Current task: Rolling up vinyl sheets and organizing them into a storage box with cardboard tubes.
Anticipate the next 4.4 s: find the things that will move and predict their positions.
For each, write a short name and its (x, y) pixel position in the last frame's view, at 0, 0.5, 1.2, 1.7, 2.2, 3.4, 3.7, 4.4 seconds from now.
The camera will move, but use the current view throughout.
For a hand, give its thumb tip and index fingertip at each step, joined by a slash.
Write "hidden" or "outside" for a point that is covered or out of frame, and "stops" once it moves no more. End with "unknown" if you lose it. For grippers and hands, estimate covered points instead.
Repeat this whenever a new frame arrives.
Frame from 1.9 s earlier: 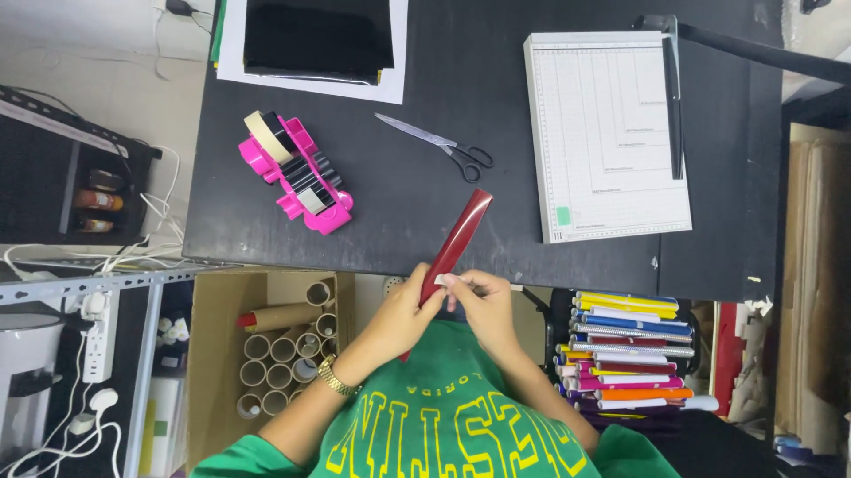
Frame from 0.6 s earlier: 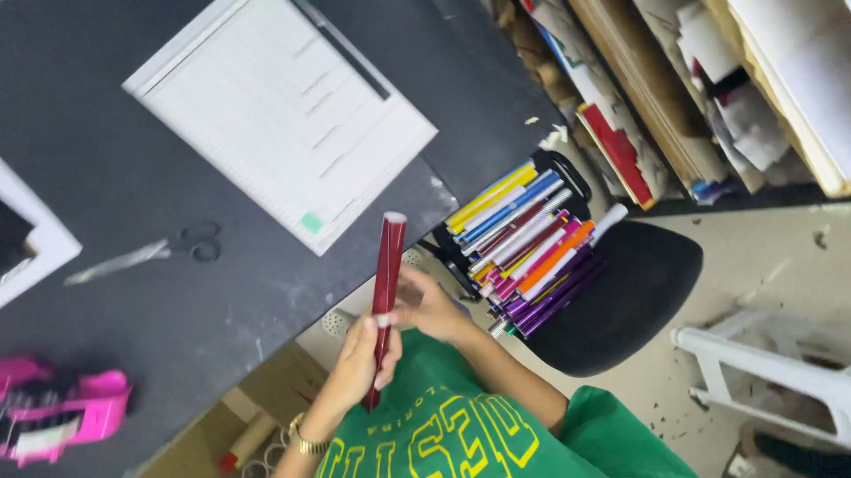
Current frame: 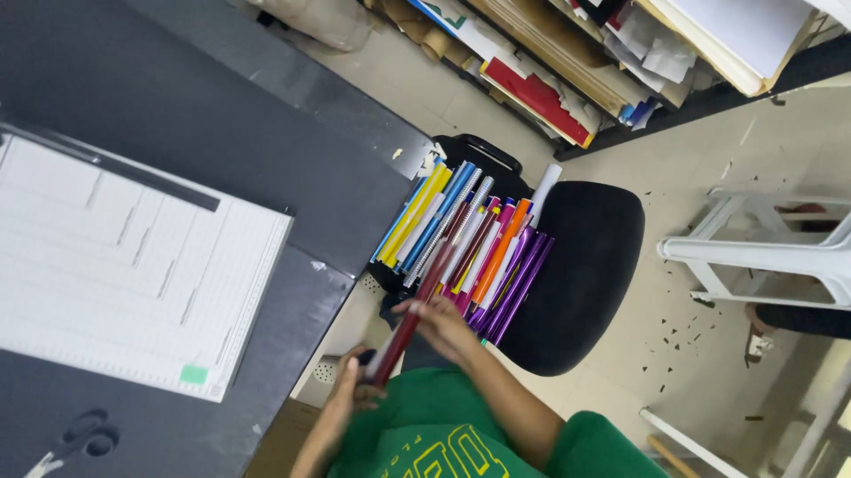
dark red vinyl roll: (404, 332) (491, 273) hidden hidden hidden hidden hidden hidden
left hand: (351, 360)/(364, 349) (320, 385)/(334, 379) (283, 409)/(279, 392) outside outside outside outside outside
right hand: (412, 308)/(408, 309) (489, 259)/(499, 270) (437, 287)/(440, 279) (276, 452)/(273, 443) outside outside outside outside

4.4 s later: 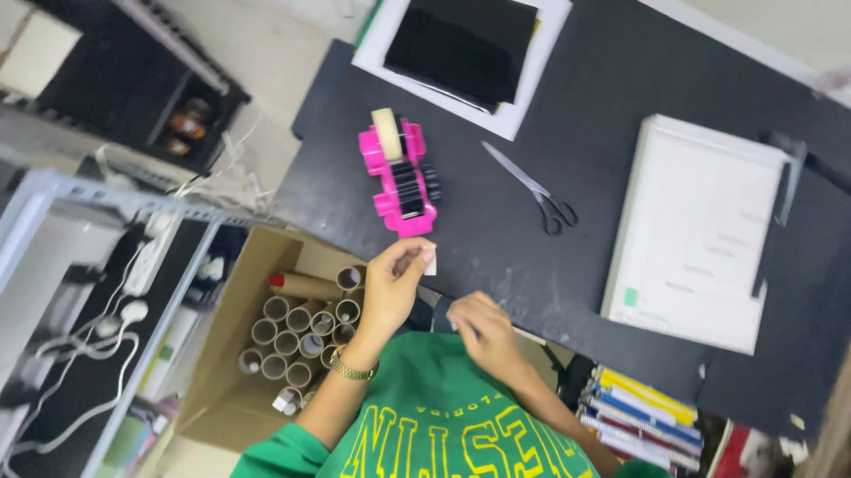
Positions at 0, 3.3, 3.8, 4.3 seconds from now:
black vinyl sheet with white backing: (461, 45) (478, 114) (452, 164) (477, 175)
left hand: (431, 252)/(432, 245) (449, 210)/(448, 193) (435, 250)/(437, 239) (466, 248)/(466, 232)
right hand: (453, 314)/(447, 319) (573, 446)/(542, 426) (503, 400)/(500, 410) (489, 323)/(478, 266)

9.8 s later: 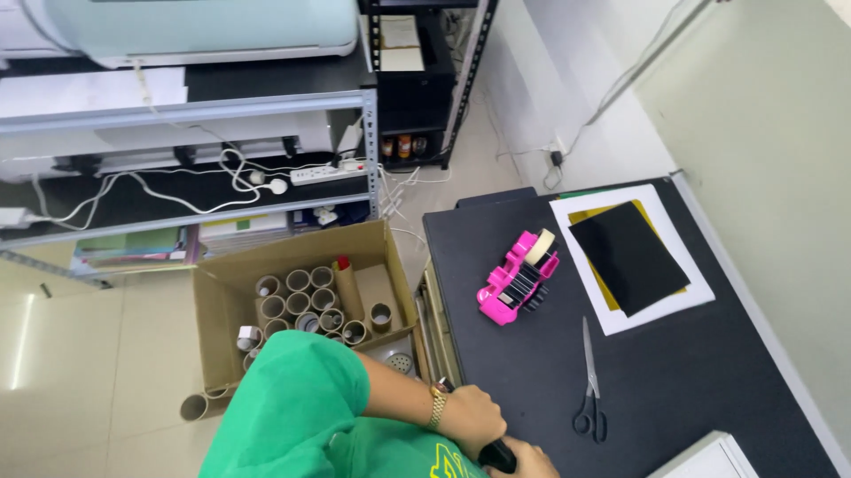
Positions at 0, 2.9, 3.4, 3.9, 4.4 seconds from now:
black vinyl sheet with white backing: (481, 433) (504, 400) (512, 385) (504, 366) (549, 357)
left hand: (483, 459)/(483, 437) (497, 412)/(500, 400) (511, 383)/(506, 389) (508, 359)/(503, 365) (508, 172)/(497, 153)
right hand: (486, 466)/(486, 441) (514, 428)/(534, 416) (533, 414)/(536, 416) (490, 405)/(499, 414) (510, 398)/(530, 412)

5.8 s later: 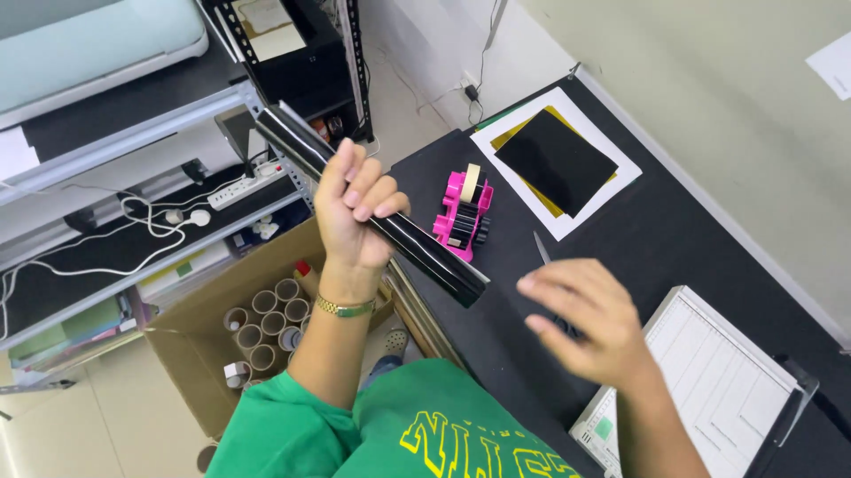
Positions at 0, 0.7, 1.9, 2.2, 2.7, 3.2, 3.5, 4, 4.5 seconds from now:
black vinyl sheet with white backing: (371, 206) (391, 197) (405, 194) (400, 198) (418, 207) (392, 196) (444, 219) (504, 270) (497, 405)
left hand: (350, 143)/(350, 180) (351, 150)/(389, 169) (359, 167)/(415, 178) (349, 159)/(415, 192) (367, 148)/(423, 196) (335, 149)/(397, 187) (411, 181)/(463, 220) (520, 215)/(489, 164) (490, 400)/(478, 397)
right hand: (525, 321)/(518, 288) (461, 350)/(447, 305) (476, 296)/(499, 321) (483, 329)/(448, 302) (475, 314)/(460, 303) (489, 318)/(475, 309) (472, 308)/(486, 258) (515, 331)/(511, 327) (497, 423)/(493, 401)

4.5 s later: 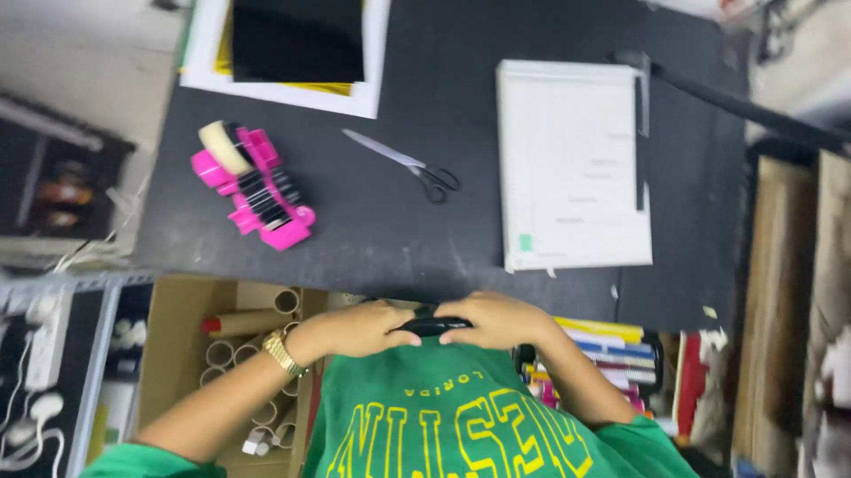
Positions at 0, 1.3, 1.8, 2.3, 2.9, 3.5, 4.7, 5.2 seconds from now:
black vinyl sheet with white backing: (432, 325) (405, 282) (402, 299) (401, 296) (433, 317) (568, 382) (590, 348) hidden
small piece of masking tape: hidden (416, 298) (404, 303) (400, 301) (430, 321) (557, 391) hidden hidden
left hand: (422, 332)/(415, 330) (409, 299)/(403, 290) (402, 315)/(402, 299) (398, 313)/(402, 292) (433, 338)/(445, 316) (534, 369)/(540, 407) unknown
right hand: (441, 341)/(428, 322) (421, 301)/(448, 260) (407, 306)/(439, 288) (406, 302)/(407, 312) (434, 321)/(436, 327) (597, 418)/(585, 366) (593, 334)/(599, 350) (558, 347)/(560, 352)

